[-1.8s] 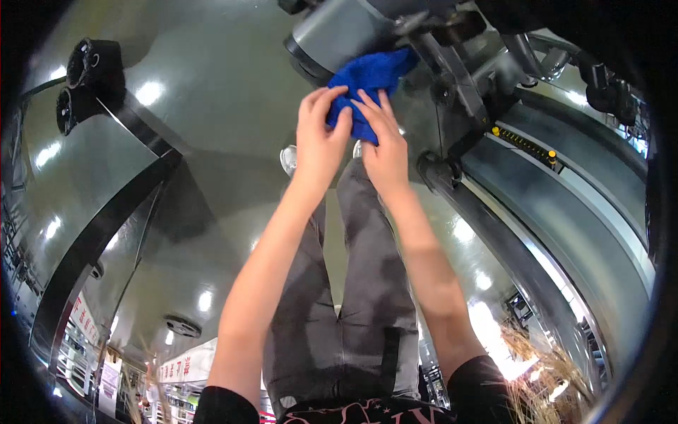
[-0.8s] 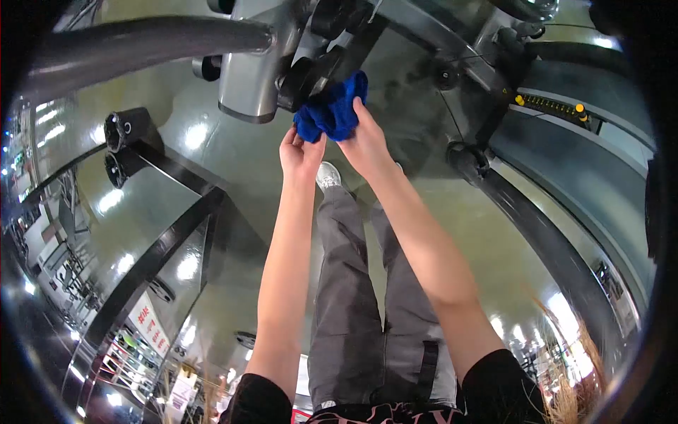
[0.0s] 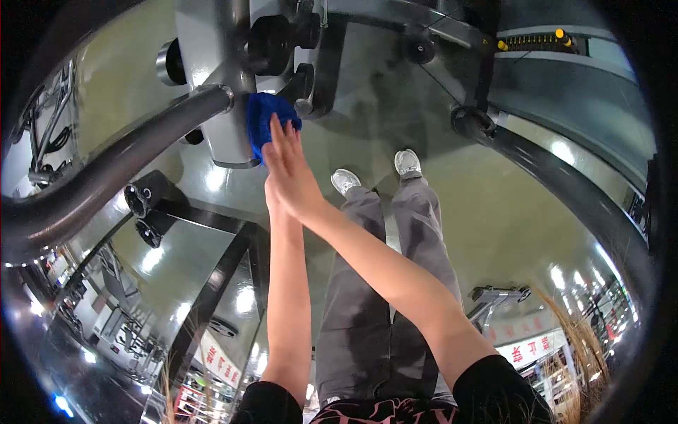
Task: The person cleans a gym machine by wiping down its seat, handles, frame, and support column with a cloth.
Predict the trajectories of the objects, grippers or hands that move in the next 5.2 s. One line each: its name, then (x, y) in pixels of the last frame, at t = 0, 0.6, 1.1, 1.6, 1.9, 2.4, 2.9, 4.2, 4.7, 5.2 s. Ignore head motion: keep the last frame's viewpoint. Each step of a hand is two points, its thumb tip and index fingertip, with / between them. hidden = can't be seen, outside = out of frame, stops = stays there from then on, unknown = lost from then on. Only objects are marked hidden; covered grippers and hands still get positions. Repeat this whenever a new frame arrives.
blue cleaning cloth: (269, 119) (288, 79) (302, 84) (305, 76) (324, 82) (325, 38) (314, 45) (317, 48) (312, 46) (294, 41)
left hand: (279, 168)/(287, 157) (270, 120)/(279, 105) (294, 102)/(303, 94) (310, 102)/(311, 92) (322, 104)/(324, 98) (312, 52)/(315, 46) (308, 61)/(310, 53) (303, 61)/(303, 59) (292, 65)/(296, 61) (287, 75)/(289, 64)
right hand: (262, 146)/(277, 116) (288, 75)/(287, 70) (304, 69)/(313, 85) (312, 69)/(311, 59) (338, 75)/(334, 71) (329, 23)/(322, 21) (314, 26)/(308, 20) (321, 36)/(316, 35) (322, 33)/(320, 26) (303, 30)/(289, 20)

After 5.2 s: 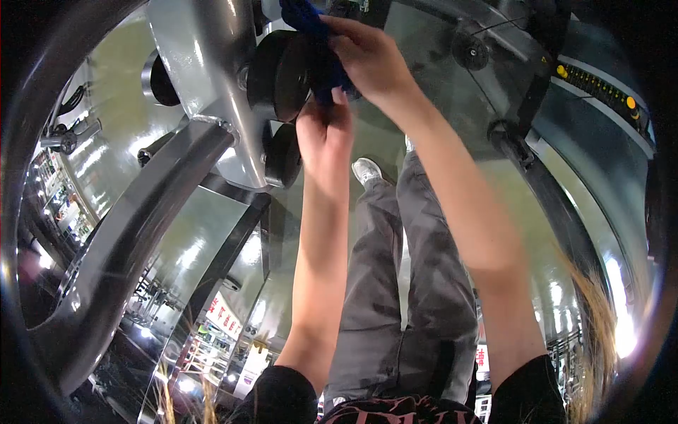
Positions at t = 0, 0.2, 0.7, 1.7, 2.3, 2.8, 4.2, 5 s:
blue cleaning cloth: (321, 48) (313, 50) (269, 83) (369, 188) (330, 269) (270, 273) (189, 231) (175, 149)
left hand: (310, 88)/(314, 71) (316, 115)/(321, 98) (295, 164)/(309, 130) (338, 223)/(337, 192) (287, 282)/(295, 254) (255, 277)/(259, 266) (198, 244)/(197, 237) (207, 170)/(194, 164)
right hand: (334, 43)/(315, 22) (339, 62)/(321, 31) (282, 148)/(265, 95) (399, 190)/(389, 168) (366, 284)/(358, 252) (276, 286)/(272, 259) (179, 225)/(181, 217) (153, 154)/(152, 155)

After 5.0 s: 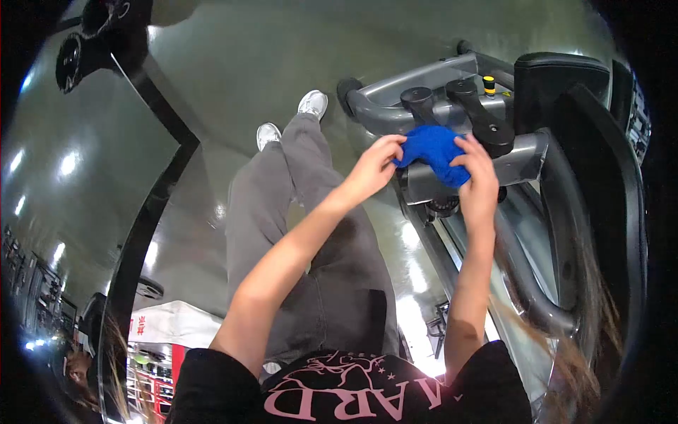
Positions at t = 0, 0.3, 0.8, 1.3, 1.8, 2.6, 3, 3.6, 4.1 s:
blue cleaning cloth: (432, 152) (435, 148) (432, 140) (426, 139) (421, 127) (415, 105) (413, 92) (415, 95) (429, 122)
left hand: (390, 165)/(400, 157) (408, 135)/(408, 126) (415, 175)/(420, 134) (400, 165)/(406, 135) (421, 129)/(415, 129) (407, 113)/(406, 111) (407, 94)/(404, 96) (393, 99)/(398, 103) (410, 120)/(416, 125)
right hand: (470, 176)/(458, 163) (458, 174)/(453, 156) (437, 172)/(439, 136) (416, 158)/(422, 127) (432, 140)/(438, 122) (415, 111)/(421, 100) (412, 100)/(419, 88) (400, 99)/(398, 95) (412, 127)/(415, 117)

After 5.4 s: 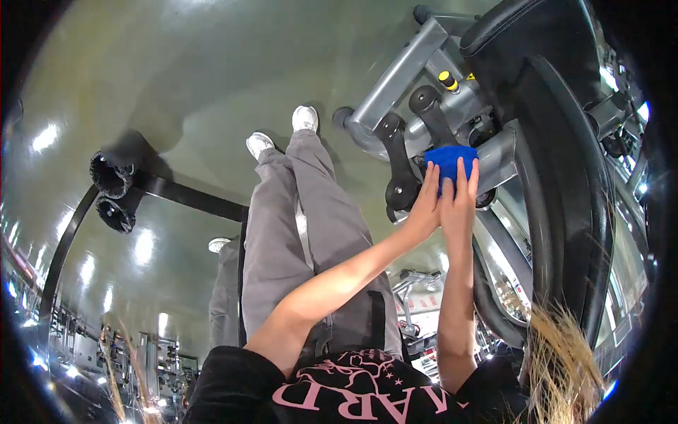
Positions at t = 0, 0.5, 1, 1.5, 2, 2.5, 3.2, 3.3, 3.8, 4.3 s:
blue cleaning cloth: (450, 163) (457, 157) (447, 127) (447, 131) (443, 118) (429, 98) (432, 103) (432, 107) (447, 131) (454, 149)
left hand: (444, 196)/(435, 165) (434, 177)/(431, 157) (428, 142)/(435, 137) (430, 147)/(430, 131) (428, 129)/(432, 122) (407, 102)/(410, 95) (415, 106)/(416, 102) (416, 111)/(415, 107) (435, 143)/(438, 140) (428, 163)/(431, 163)
right hand: (447, 183)/(461, 159) (446, 158)/(454, 139) (425, 136)/(427, 120) (431, 130)/(440, 119) (422, 124)/(430, 99) (413, 95)/(416, 86) (421, 99)/(427, 87) (422, 104)/(433, 90) (432, 137)/(444, 117) (432, 155)/(436, 149)

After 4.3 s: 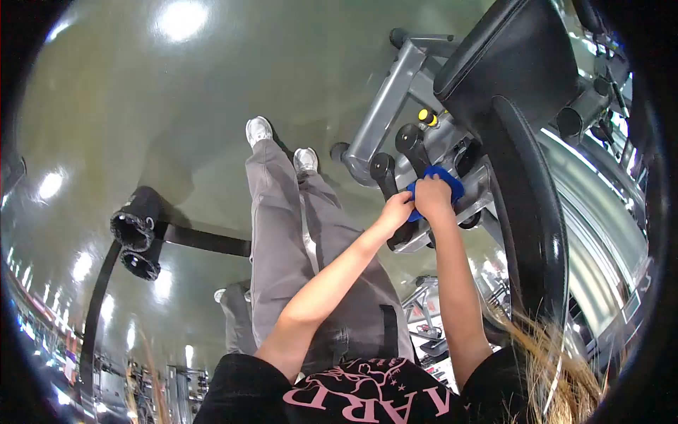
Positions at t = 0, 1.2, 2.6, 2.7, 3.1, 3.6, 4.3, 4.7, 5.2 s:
blue cleaning cloth: (436, 187) outside hidden hidden hidden hidden hidden hidden hidden

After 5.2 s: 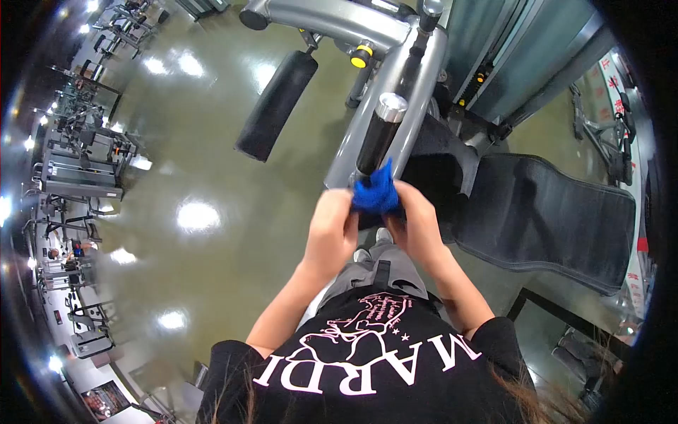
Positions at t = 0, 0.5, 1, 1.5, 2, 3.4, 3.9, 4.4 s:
blue cleaning cloth: (375, 192) (395, 57) (387, 137) (397, 95) (422, 46) (438, 3) (434, 5) (433, 23)
left hand: (350, 212)/(354, 194) (372, 49)/(365, 25) (350, 150)/(368, 125) (371, 107)/(394, 92) (403, 46)/(421, 38) (408, 11)/(428, 5) (422, 7)/outside (429, 7)/(428, 11)
right hand: (386, 216)/(389, 178) (407, 64)/(428, 18) (395, 163)/(401, 126) (404, 120)/(401, 89) (432, 63)/(429, 40) (459, 25)/(455, 7) (436, 1)/outside (441, 4)/(440, 3)

